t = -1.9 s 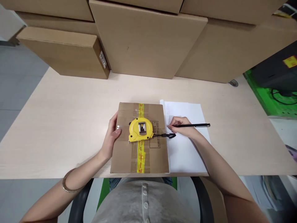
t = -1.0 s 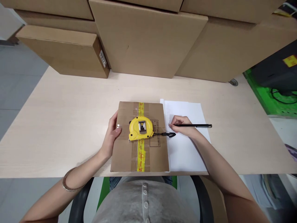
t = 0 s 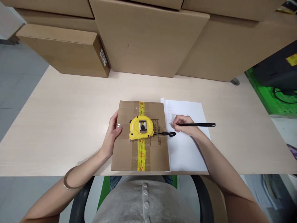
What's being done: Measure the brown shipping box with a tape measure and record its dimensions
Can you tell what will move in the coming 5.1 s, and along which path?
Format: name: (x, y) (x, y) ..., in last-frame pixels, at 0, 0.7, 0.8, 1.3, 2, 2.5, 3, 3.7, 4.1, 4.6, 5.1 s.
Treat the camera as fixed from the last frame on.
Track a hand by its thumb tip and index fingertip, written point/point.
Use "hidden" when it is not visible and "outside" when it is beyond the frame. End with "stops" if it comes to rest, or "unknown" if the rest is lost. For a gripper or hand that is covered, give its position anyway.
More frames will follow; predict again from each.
brown shipping box with yellow tape: (141, 137) (141, 137) (141, 137) (141, 137) (141, 137) (141, 137) (140, 137) (147, 130) (146, 130) (145, 134) (145, 134)
yellow tape measure: (141, 127) (141, 127) (141, 127) (141, 127) (141, 127) (154, 121) (165, 94) (198, 136) (169, 117) (127, 111) (192, 114)
black pen: (194, 125) (194, 124) (194, 124) (193, 123) (172, 104) stops
left hand: (122, 126)/(122, 110) (122, 126)/(122, 110) (122, 126)/(122, 110) (121, 125)/(122, 110) (120, 125)/(121, 109) (120, 124)/(121, 110) (121, 170)/(113, 134) (116, 108)/(125, 105) (122, 126)/(118, 102) (120, 125)/(118, 101) (121, 125)/(122, 104)
right hand: (169, 126)/(177, 127) (169, 126)/(177, 127) (170, 126)/(177, 127) (169, 126)/(176, 126) (159, 114)/(160, 110) (147, 133)/(149, 116) (155, 93)/(157, 93) (186, 136)/(193, 134) (157, 127)/(166, 111) (126, 120)/(123, 111) (184, 122)/(186, 112)

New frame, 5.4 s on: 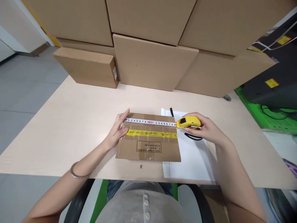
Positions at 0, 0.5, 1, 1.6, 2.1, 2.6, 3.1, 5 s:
brown shipping box with yellow tape: (149, 136) (149, 137) (149, 138) (149, 137) (153, 129) (155, 133) (154, 131) (145, 141)
yellow tape measure: (189, 122) (181, 116) (138, 109) (187, 127) (200, 153) (148, 117) (162, 118) (190, 115)
left hand: (127, 128)/(129, 111) (126, 129)/(126, 109) (126, 127)/(130, 113) (126, 114)/(138, 119) (124, 130)/(127, 121) (121, 132)/(125, 106) (122, 133)/(129, 111) (112, 126)/(120, 120)
right hand: (182, 129)/(182, 121) (173, 124)/(172, 115) (133, 119)/(137, 108) (184, 121)/(180, 125) (196, 153)/(197, 149) (139, 132)/(133, 111) (156, 126)/(151, 114) (186, 114)/(191, 100)

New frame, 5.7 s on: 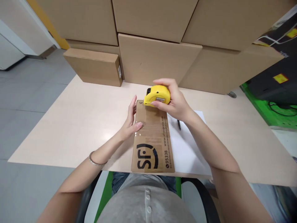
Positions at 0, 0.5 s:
right hand: (149, 104)/(150, 82) (148, 107)/(144, 92)

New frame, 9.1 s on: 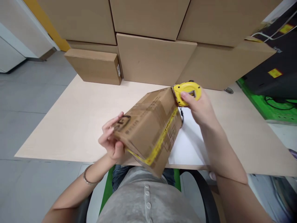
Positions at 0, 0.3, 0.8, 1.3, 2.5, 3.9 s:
brown shipping box with yellow tape: (149, 129) (158, 134) (147, 127) (148, 130) (147, 129) (144, 129)
yellow tape measure: (187, 94) (179, 104) (176, 112) (124, 112) (186, 116) (187, 119)
right hand: (178, 93)/(180, 91) (171, 104)/(183, 104) (167, 113)/(180, 113) (121, 118)/(124, 112) (180, 123)/(182, 118) (184, 114)/(178, 118)

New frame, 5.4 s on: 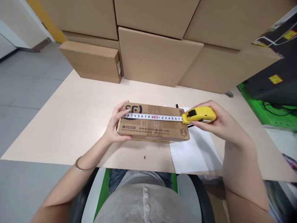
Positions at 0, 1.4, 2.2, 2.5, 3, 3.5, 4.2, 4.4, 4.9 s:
brown shipping box with yellow tape: (154, 123) (141, 120) (159, 139) (159, 139) (160, 138) (145, 135) (151, 139) stops
yellow tape measure: (200, 115) (163, 96) (155, 102) (177, 103) (190, 107) (181, 93) (146, 123) stops
black pen: (177, 107) (177, 107) (177, 107) (177, 107) (177, 107) (177, 107) (177, 107) (177, 107) (180, 118)
left hand: (132, 142)/(129, 111) (118, 161)/(125, 126) (147, 130)/(147, 101) (145, 132)/(148, 104) (146, 132)/(149, 106) (132, 126)/(133, 99) (126, 130)/(132, 118) (131, 134)/(131, 117) (130, 134)/(129, 118)
right hand: (189, 122)/(193, 113) (153, 106)/(159, 93) (147, 110)/(151, 100) (167, 111)/(171, 101) (180, 114)/(185, 105) (169, 99)/(173, 90) (142, 121)/(147, 117) (175, 103)/(176, 108) (175, 120)/(180, 129)

